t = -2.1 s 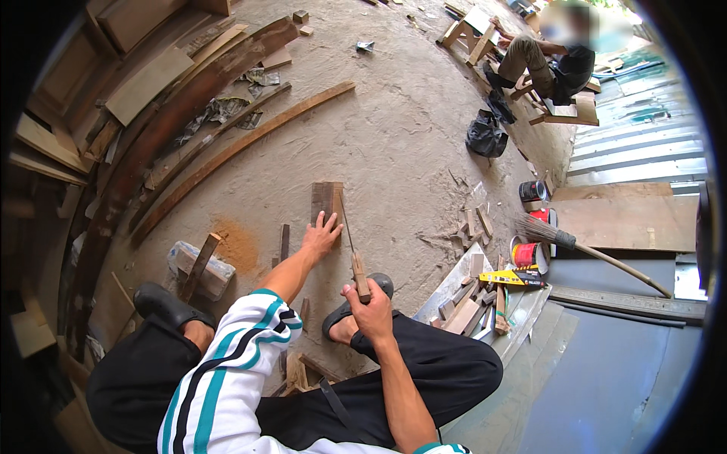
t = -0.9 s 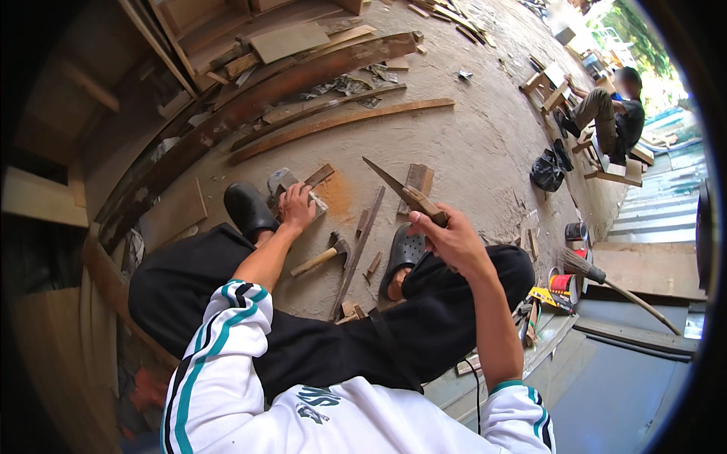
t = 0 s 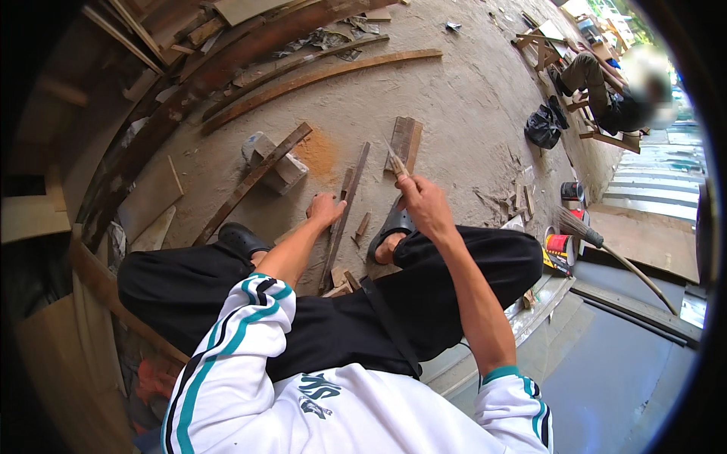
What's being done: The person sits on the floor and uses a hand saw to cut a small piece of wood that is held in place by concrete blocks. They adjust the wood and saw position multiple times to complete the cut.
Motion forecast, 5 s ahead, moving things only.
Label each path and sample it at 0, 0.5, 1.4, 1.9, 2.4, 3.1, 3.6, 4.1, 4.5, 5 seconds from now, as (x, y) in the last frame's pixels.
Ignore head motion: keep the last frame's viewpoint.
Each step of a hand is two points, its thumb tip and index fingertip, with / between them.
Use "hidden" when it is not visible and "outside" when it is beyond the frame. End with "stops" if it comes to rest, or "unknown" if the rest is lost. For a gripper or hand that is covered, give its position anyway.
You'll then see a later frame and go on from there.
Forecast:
hand saw with wooden handle: (398, 166) (386, 167) (361, 177) stops
thin dark flat wooden slat: (345, 211) (342, 211) (322, 151) (375, 111) (381, 136) (386, 140) (378, 131) (341, 109) (409, 107) (392, 146)
long worn brown wooden strip: (249, 182) (249, 182) (249, 182) (255, 186) (250, 197) (257, 184) (263, 172) (256, 175) (253, 174) (261, 172)
left hand: (345, 204)/(334, 198) (345, 205)/(339, 204) (310, 160)/(309, 161) (274, 166)/(253, 161) (256, 175)/(245, 186) (287, 156)/(271, 162) (284, 168)/(271, 154) (228, 151)/(229, 155) (264, 175)/(251, 165) (273, 183)/(260, 167)
right hand: (401, 175)/(403, 192) (364, 209)/(381, 207) (312, 150)/(313, 161) (336, 100)/(340, 104) (356, 121)/(362, 125) (359, 121)/(367, 127) (357, 122)/(364, 125) (321, 109)/(328, 112) (377, 111)/(390, 107) (356, 150)/(368, 140)

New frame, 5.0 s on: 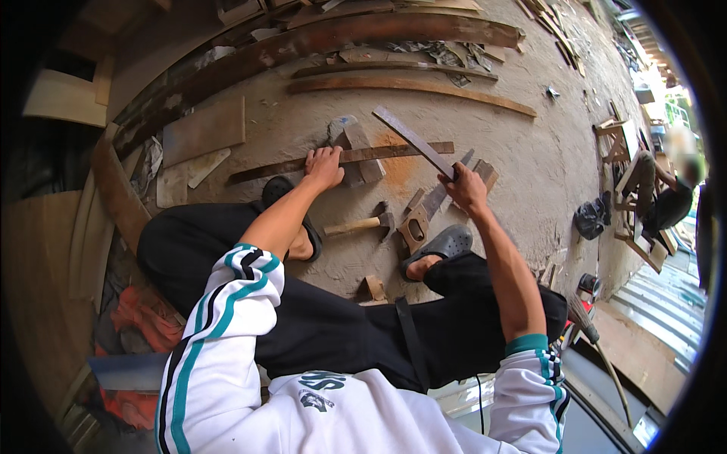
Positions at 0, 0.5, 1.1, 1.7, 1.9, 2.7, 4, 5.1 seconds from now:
left hand: (344, 172)/(336, 151) (340, 178)/(337, 161) (354, 174)/(345, 158) (385, 179)/(361, 136) (374, 184)/(361, 139) (354, 170)/(335, 160) (348, 164)/(343, 144) (374, 167)/(369, 161)
right hand: (441, 178)/(454, 174) (441, 153)/(450, 159) (446, 158)/(455, 155) (445, 158)/(453, 158) (441, 157)/(449, 159) (439, 168)/(449, 169) (452, 177)/(446, 171) (453, 175)/(450, 172)

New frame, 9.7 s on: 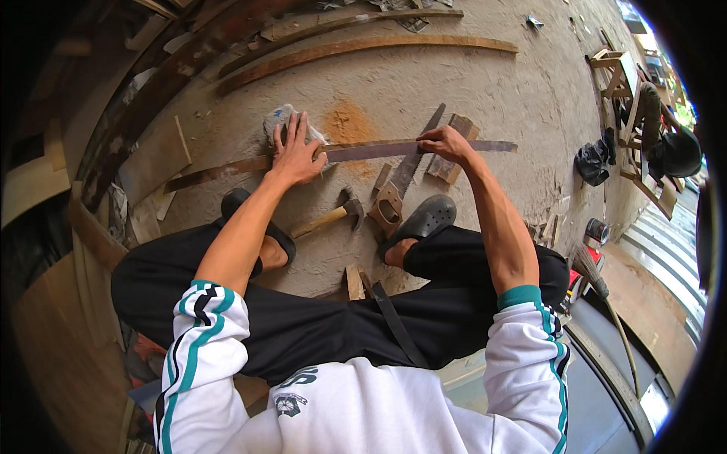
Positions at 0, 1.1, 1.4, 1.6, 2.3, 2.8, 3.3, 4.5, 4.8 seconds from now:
thin dark flat wooden slat: (421, 146) (432, 141) (375, 156) (363, 155) (330, 169) stops
left hand: (324, 155)/(318, 144) (323, 146)/(321, 140) (323, 142)/(325, 128) (315, 139)/(315, 121) (305, 154)/(285, 145) (303, 152)/(304, 131) (319, 146)/(310, 136) stops
right hand: (422, 143)/(421, 139) (427, 129)/(424, 126) (373, 148)/(379, 140) (360, 146)/(367, 139) (330, 159)/(335, 157) (331, 159)/(332, 149) stops

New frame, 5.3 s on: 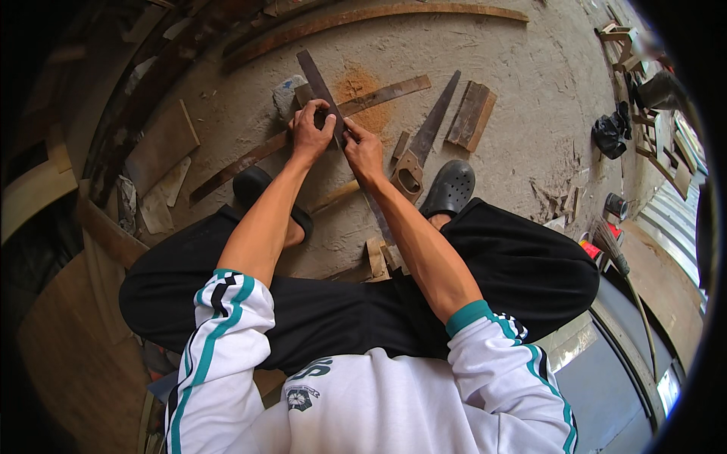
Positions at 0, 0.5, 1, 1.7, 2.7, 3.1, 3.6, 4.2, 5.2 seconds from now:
right hand: (348, 133)/(347, 120) (347, 133)/(346, 120) (347, 134)/(345, 121) (347, 134)/(345, 121) (348, 132)/(346, 120) (405, 155)/(408, 158) (390, 205)/(392, 210) (382, 179)/(387, 176) (345, 110)/(350, 111)

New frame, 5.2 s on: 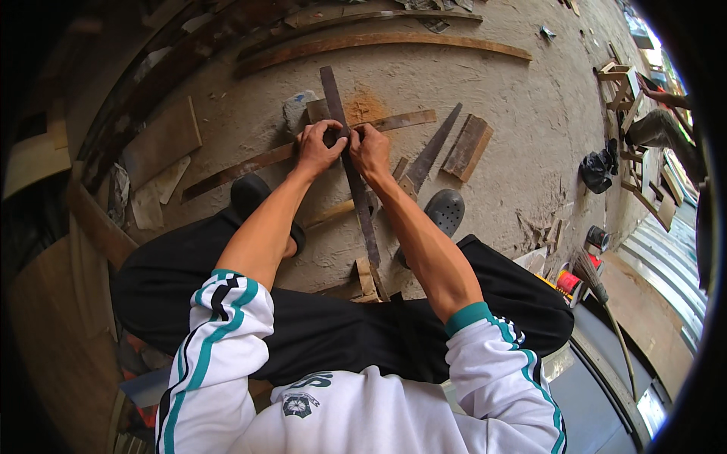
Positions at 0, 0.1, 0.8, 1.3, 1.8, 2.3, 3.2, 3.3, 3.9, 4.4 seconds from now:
thin dark flat wooden slat: (351, 165) (351, 165) (350, 165) (350, 165) (350, 165) (353, 167) (446, 195) (449, 198) (467, 194) (467, 194)
left hand: (345, 141)/(339, 126) (345, 140)/(339, 126) (345, 141)/(338, 127) (345, 140)/(338, 125) (344, 141)/(339, 126) (346, 136)/(339, 122) (332, 135)/(327, 121) (334, 137)/(329, 121) (323, 142)/(301, 131) (315, 155)/(302, 139)
right hand: (353, 130)/(356, 132) (352, 131)/(356, 132) (362, 149)/(364, 152) (352, 131)/(357, 135) (359, 149)/(361, 150) (425, 199)/(427, 203) (431, 186)/(434, 190) (438, 189)/(441, 193) (417, 197)/(419, 194) (393, 208)/(395, 196)

